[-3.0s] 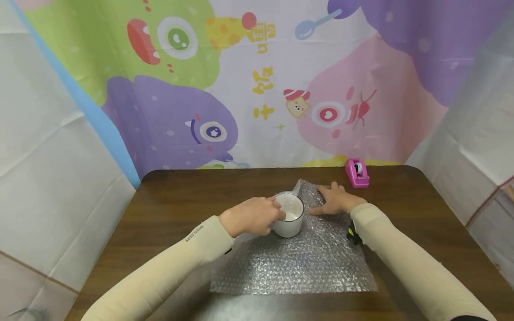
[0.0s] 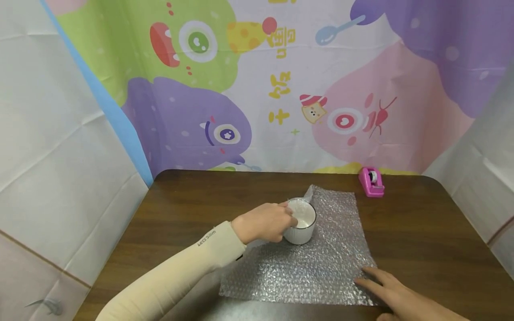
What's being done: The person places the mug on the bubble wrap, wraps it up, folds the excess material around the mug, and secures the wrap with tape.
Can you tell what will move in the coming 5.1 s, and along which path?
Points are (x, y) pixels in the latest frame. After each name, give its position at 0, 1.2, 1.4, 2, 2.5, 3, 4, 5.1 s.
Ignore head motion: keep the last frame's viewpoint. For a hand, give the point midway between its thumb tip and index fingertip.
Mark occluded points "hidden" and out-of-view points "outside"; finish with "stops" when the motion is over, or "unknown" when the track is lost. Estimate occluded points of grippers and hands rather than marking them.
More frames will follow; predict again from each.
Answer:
right hand: (353, 293) (358, 281) (360, 279) (365, 269) (362, 272) (360, 264) (356, 249) (352, 239)

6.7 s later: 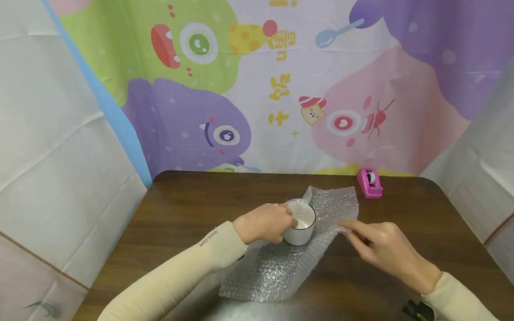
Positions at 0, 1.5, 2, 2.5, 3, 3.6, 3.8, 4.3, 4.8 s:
clear bubble wrap sheet: (296, 250) (290, 245) (289, 245) (290, 244) stops
right hand: (334, 226) (318, 224) (315, 221) (309, 227) (306, 229) (308, 230) (306, 228) (303, 221) (304, 219)

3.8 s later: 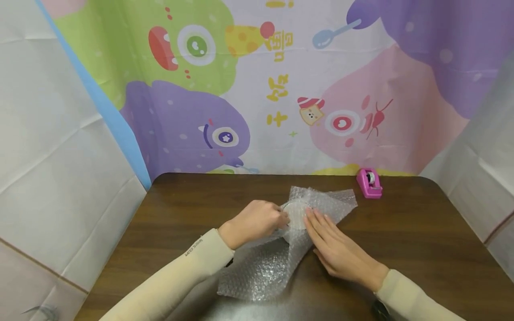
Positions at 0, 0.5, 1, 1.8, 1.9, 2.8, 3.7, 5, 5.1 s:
left hand: (280, 221) (281, 222) (278, 222) (279, 223) (277, 223) (276, 223) (274, 222) (269, 227) (265, 233)
right hand: (306, 229) (302, 222) (303, 220) (300, 220) (298, 222) (298, 221) (305, 225) stops

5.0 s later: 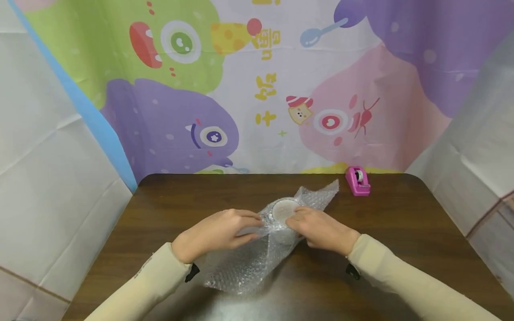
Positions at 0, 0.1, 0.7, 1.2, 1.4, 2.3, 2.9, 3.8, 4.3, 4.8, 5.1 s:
clear bubble wrap sheet: (274, 238) (274, 238) (274, 238) (274, 238) (274, 238) (278, 234) (283, 230) (289, 227) stops
left hand: (258, 228) (254, 234) (249, 275) (236, 277) (235, 267) (244, 254) (263, 241) (282, 220) (289, 214) (293, 208) (293, 206)
right hand: (298, 225) (298, 225) (299, 224) (297, 224) (298, 225) (297, 224) (297, 225) (289, 221) (291, 219) (286, 222) (281, 224)

